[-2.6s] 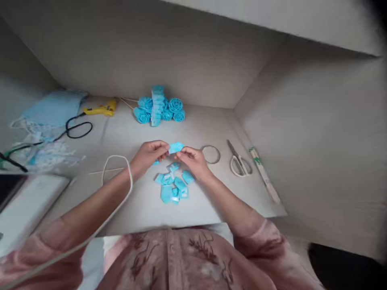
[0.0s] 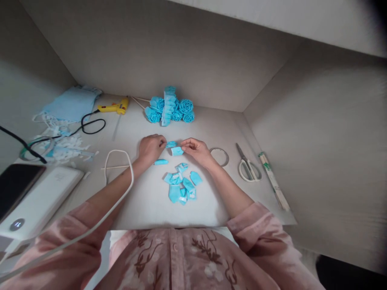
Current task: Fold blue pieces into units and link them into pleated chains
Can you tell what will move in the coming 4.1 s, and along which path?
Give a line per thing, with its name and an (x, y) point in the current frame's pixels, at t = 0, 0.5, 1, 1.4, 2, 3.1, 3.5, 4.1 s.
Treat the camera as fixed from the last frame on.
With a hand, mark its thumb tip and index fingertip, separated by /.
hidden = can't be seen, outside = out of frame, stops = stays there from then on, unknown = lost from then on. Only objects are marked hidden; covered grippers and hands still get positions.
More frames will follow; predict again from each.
left hand: (165, 143)/(166, 144) (167, 142)/(168, 144) (169, 145)/(169, 146) (172, 146)/(172, 147) (170, 142)/(169, 148) (171, 140)/(169, 152) (173, 145)/(169, 152) (173, 147)/(171, 153)
right hand: (181, 148)/(180, 145) (182, 149)/(178, 139) (182, 147)/(180, 146) (181, 148)/(181, 147) (180, 146)/(179, 136) (181, 145)/(181, 138) (180, 145)/(179, 139) (178, 147)/(176, 140)

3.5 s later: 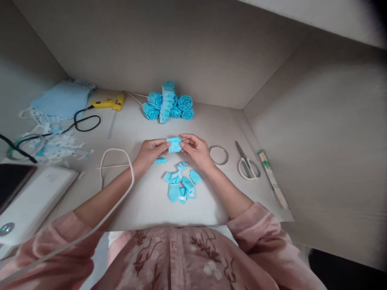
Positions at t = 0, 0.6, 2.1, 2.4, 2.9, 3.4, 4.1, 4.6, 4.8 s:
folded blue petal piece: (174, 141) (175, 145) (174, 142) (173, 140) (173, 139) (175, 141) (174, 144) (177, 150) (177, 151)
short pleated blue chain: (175, 147) (175, 151) (174, 149) (174, 146) (174, 144) (174, 147) (174, 150) (176, 156) (176, 156)
left hand: (172, 143)/(168, 151) (172, 146)/(170, 152) (170, 144)/(168, 148) (169, 141)/(168, 146) (171, 145)/(173, 138) (172, 147)/(174, 139) (171, 145)/(169, 148) (173, 151)/(171, 154) (172, 152)/(171, 155)
right hand: (179, 143)/(179, 137) (178, 146)/(175, 138) (181, 144)/(174, 136) (177, 148)/(174, 139) (179, 145)/(174, 139) (180, 145)/(177, 136) (182, 144)/(176, 139) (176, 153)/(171, 143) (176, 153)/(171, 144)

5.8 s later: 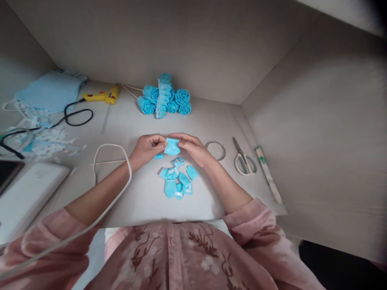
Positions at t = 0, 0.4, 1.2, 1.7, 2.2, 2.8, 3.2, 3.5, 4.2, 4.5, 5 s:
folded blue petal piece: (172, 143) (172, 139) (173, 139) (169, 133) (171, 136) (174, 138) (172, 140) (172, 141) (172, 141) (172, 141) hidden
short pleated blue chain: (172, 149) (171, 145) (172, 144) (170, 138) (172, 141) (173, 144) (172, 145) (173, 144) (173, 144) (173, 144) hidden
blue petal piece with white tape: (177, 162) (177, 162) (177, 162) (177, 162) (177, 162) (177, 162) (177, 162) (177, 162) (177, 162) (176, 164) (175, 149)
left hand: (169, 144)/(165, 148) (168, 140)/(165, 144) (169, 145)/(164, 148) (165, 139)/(161, 143) (167, 141)/(163, 144) (168, 143)/(165, 148) (161, 137)/(164, 137) (161, 138)/(164, 136) (159, 136)/(162, 142) (162, 139)/(165, 144) (174, 149)/(172, 152)
right hand: (177, 144)/(169, 136) (175, 144)/(169, 135) (176, 143)/(171, 135) (173, 144)/(172, 146) (181, 138)/(175, 132) (178, 142)/(174, 133) (177, 144)/(174, 134) (181, 140)/(178, 131) (179, 158)/(175, 155) (180, 161)/(178, 161) (175, 149)/(174, 139)

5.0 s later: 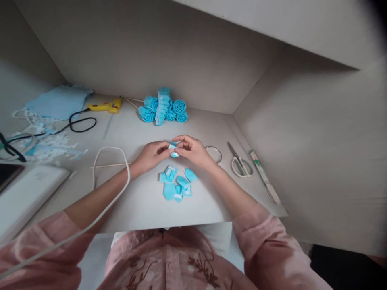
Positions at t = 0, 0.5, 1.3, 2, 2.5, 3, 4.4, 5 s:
blue petal piece with white tape: (174, 150) (174, 147) (175, 151) (175, 150) (173, 153) (173, 147) (175, 146) (183, 137)
small white tape backing strip: hidden hidden hidden hidden hidden hidden (175, 149) (162, 134)
left hand: (173, 150)/(171, 155) (173, 148)/(168, 152) (174, 147)/(172, 155) (176, 152)/(170, 155) (174, 151)/(170, 152) (168, 141)/(166, 141) (171, 149)/(172, 151) (159, 135)/(160, 137)
right hand: (174, 151)/(172, 142) (178, 149)/(177, 151) (177, 149)/(178, 153) (180, 146)/(177, 152) (176, 151)/(176, 155) (178, 149)/(179, 154) (178, 151)/(177, 153) (188, 142)/(187, 144)

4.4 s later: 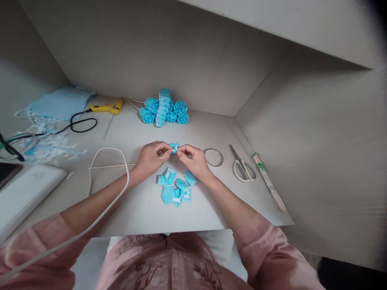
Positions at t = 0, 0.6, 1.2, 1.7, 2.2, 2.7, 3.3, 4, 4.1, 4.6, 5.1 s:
blue petal piece with white tape: (174, 148) (183, 139) (180, 140) (175, 147) (176, 143) (177, 147) stops
small white tape backing strip: (174, 151) (161, 135) hidden hidden hidden hidden hidden hidden hidden hidden hidden
left hand: (170, 151)/(172, 153) (158, 136)/(159, 139) unknown
right hand: (178, 153)/(176, 155) (188, 143)/(187, 146) (187, 144)/(185, 146) (181, 149)/(180, 152) (183, 146)/(180, 151) (178, 150)/(180, 154) (179, 150)/(179, 154) (177, 152)/(180, 156) stops

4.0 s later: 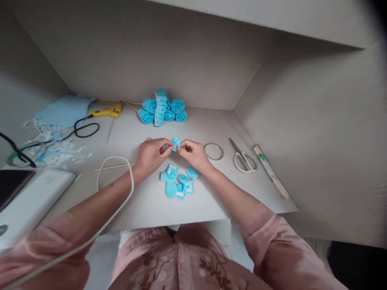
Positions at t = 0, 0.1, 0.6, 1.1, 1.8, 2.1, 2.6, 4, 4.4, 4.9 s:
blue petal piece with white tape: (176, 143) (176, 143) (176, 145) (176, 145) (180, 140) (180, 139) (178, 138) (180, 143) (188, 133) (185, 138)
small white tape backing strip: hidden hidden hidden (174, 149) (166, 137) (100, 131) hidden hidden hidden hidden
left hand: (172, 147)/(172, 147) (172, 147)/(172, 148) (172, 148)/(172, 149) (172, 148)/(172, 150) (162, 139)/(163, 139) (94, 132)/(96, 133) (99, 137)/(97, 135) (177, 145)/(174, 150) (170, 135)/(169, 139) (169, 142)/(167, 144)
right hand: (177, 148)/(180, 152) (177, 149)/(180, 152) (177, 150)/(179, 153) (177, 150)/(180, 153) (181, 144)/(183, 148) (182, 143)/(183, 147) (181, 144)/(182, 147) (188, 138)/(182, 135) (193, 134)/(191, 134) (189, 137)/(188, 138)

